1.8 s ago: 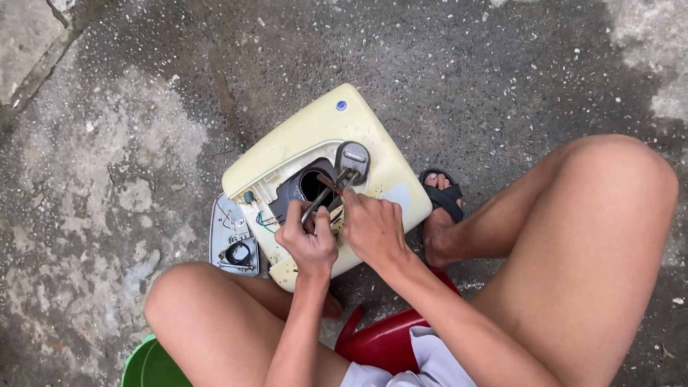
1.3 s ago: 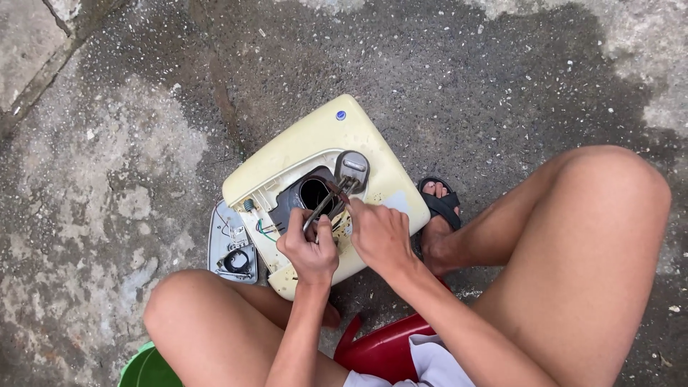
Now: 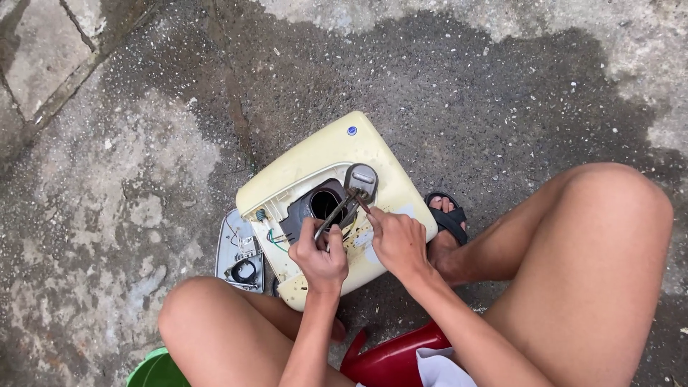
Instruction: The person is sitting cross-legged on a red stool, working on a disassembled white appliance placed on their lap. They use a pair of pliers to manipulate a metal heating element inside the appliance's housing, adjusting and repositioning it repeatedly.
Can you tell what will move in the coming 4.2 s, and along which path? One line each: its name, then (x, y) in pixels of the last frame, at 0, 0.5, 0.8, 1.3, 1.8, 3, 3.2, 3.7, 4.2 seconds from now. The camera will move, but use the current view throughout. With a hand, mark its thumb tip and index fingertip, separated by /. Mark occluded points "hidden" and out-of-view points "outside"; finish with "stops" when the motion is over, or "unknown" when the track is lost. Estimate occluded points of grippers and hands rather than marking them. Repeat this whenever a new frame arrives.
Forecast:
thin reddish-brown hand tool: (368, 211) (368, 205) (364, 219) (359, 212) (342, 200) (343, 199) (341, 206) (353, 209) (353, 212)
right hand: (372, 208)/(368, 208) (374, 214)/(370, 215) (366, 225)/(362, 224) (378, 218)/(366, 217) (365, 204)/(358, 204) (362, 215)/(354, 216) (357, 204)/(351, 208) (354, 208)/(354, 213) (358, 217)/(357, 223)

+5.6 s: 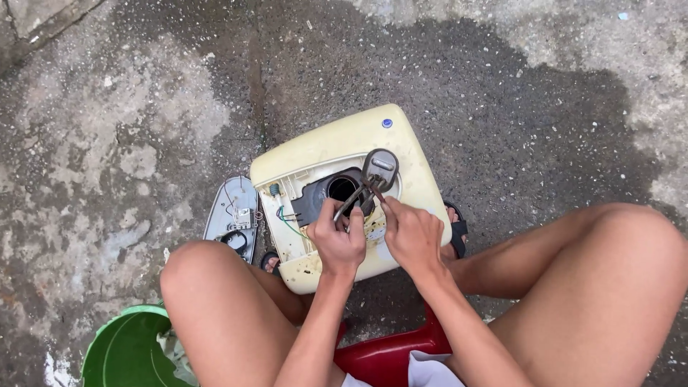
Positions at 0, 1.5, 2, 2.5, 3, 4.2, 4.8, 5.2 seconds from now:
bent metal heating element: (359, 193) (349, 191) (347, 191) (348, 205) (352, 206) (359, 199) (353, 198) (351, 193)
thin reddish-brown hand tool: (383, 200) (419, 182) (370, 222) (383, 225) (384, 238) (383, 242) (371, 235) (373, 242)
left hand: (352, 203)/(349, 209) (383, 244)/(346, 243) (348, 247)/(357, 244) (346, 259)/(348, 262) (390, 262)/(361, 237) (365, 248)/(346, 227) stops
right hand: (383, 193)/(378, 190) (437, 189)/(418, 213) (386, 234)/(377, 230) (386, 235)/(379, 217) (400, 244)/(375, 228) (386, 252)/(370, 230) (383, 255)/(367, 229) (384, 260)/(368, 236)

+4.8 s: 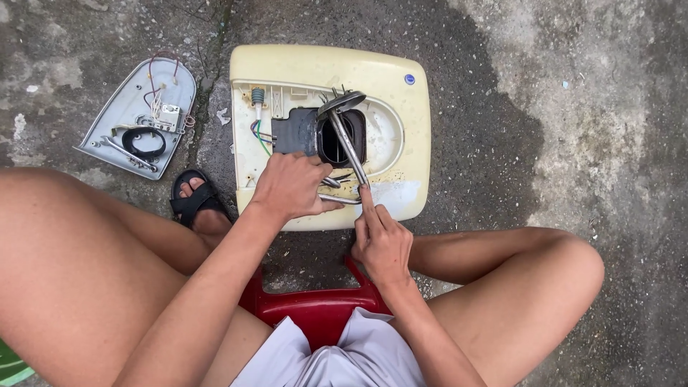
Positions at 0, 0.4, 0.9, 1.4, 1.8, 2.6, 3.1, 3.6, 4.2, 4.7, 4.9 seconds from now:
bent metal heating element: (347, 153) (347, 147) (339, 146) (345, 152) (368, 159) (345, 152) (350, 150) (352, 153) (349, 155) (347, 151) (349, 158)
thin reddish-brown hand tool: (365, 198) (363, 205) (360, 189) (368, 193) (386, 208) (338, 198) (350, 202) (371, 196) (361, 178) (363, 187) (361, 181)
right hand: (369, 221)/(364, 191) (367, 226)/(361, 198) (373, 204)/(357, 182) (375, 205)/(368, 183) (370, 216)/(369, 188) (350, 217)/(350, 192) (348, 222)/(347, 194) (378, 201)/(358, 183) (377, 190)/(353, 173) (379, 205)/(357, 188) (375, 178)/(354, 165)

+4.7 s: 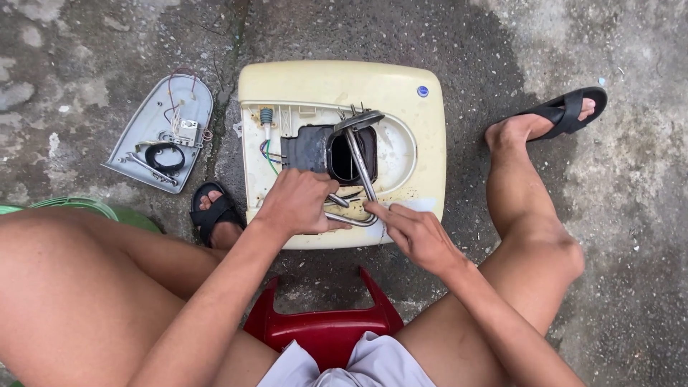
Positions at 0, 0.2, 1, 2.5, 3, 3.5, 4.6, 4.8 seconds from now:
thin reddish-brown hand tool: (374, 210) (372, 203) (364, 188) (357, 148) (356, 148) (357, 141) (365, 186) (364, 183)
right hand: (390, 229)/(367, 211) (386, 201)/(364, 187) (380, 191)/(359, 176) (370, 153)/(347, 142) (375, 162)/(349, 148) (372, 153)/(347, 139) (386, 204)/(369, 203) (377, 172)/(354, 166)

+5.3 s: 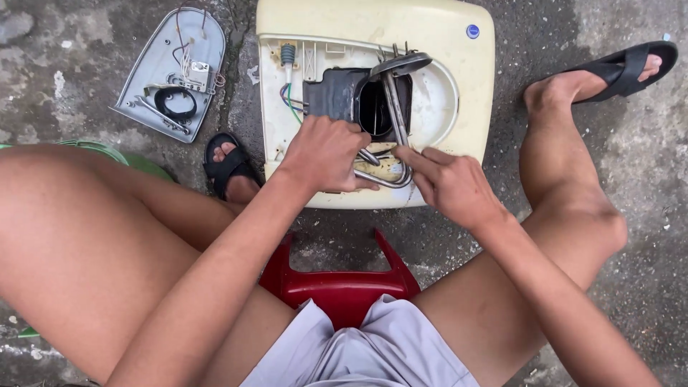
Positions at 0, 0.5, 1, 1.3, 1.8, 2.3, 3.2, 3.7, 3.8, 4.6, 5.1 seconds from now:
bent metal heating element: (393, 123) (400, 138) (392, 123) (394, 128) (392, 128) (390, 127) (395, 125) (401, 126) (401, 120) (401, 126) (404, 118)
thin reddish-brown hand tool: (404, 155) (408, 174) (407, 174) (389, 185) (396, 186) (382, 185) (400, 182) (426, 172) (411, 173) (426, 167) (420, 172)
left hand: (377, 199)/(356, 161) (372, 197)/(353, 162) (375, 200)/(355, 161) (370, 191)/(355, 156) (372, 191)/(357, 153) (351, 184)/(357, 150) (395, 181)/(388, 161) (408, 178)/(398, 157) (404, 170)/(393, 157) (418, 175)/(388, 165) (412, 174)/(389, 166)
right hand: (424, 183)/(401, 168) (423, 166)/(397, 156) (410, 209)/(399, 182) (376, 212)/(384, 181) (401, 206)/(402, 174) (385, 204)/(386, 173) (408, 199)/(400, 169) (426, 188)/(424, 158) (406, 205)/(402, 174) (431, 172)/(436, 142) (412, 203)/(419, 171)

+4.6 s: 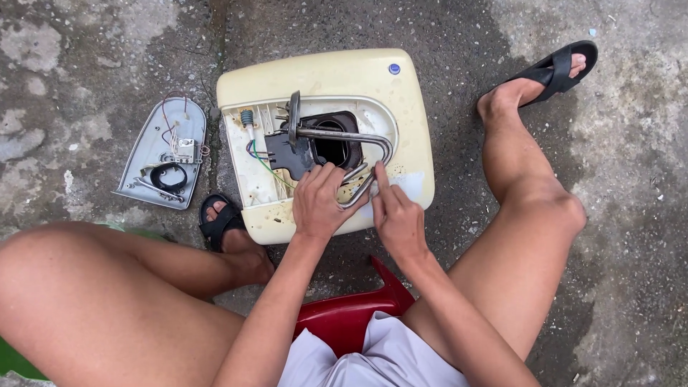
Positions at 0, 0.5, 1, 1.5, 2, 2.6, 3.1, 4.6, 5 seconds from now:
thin reddish-brown hand tool: (380, 175) (373, 180) (385, 159) (366, 163) (361, 170) (359, 163) (357, 164) (384, 191) (446, 175)
left hand: (371, 184)/(344, 181) (366, 184)/(344, 181) (369, 186)/(346, 178) (356, 187)/(346, 173) (351, 187)/(345, 176) (353, 186)/(342, 177) (355, 185)/(341, 178) (361, 184)/(348, 178) (334, 145)/(328, 171)
right hand: (385, 180)/(382, 152) (373, 210)/(371, 180) (386, 178)/(384, 153) (373, 178)/(365, 157) (364, 186)/(354, 168) (360, 184)/(353, 165) (367, 177)/(358, 161) (394, 202)/(394, 179) (437, 186)/(441, 164)

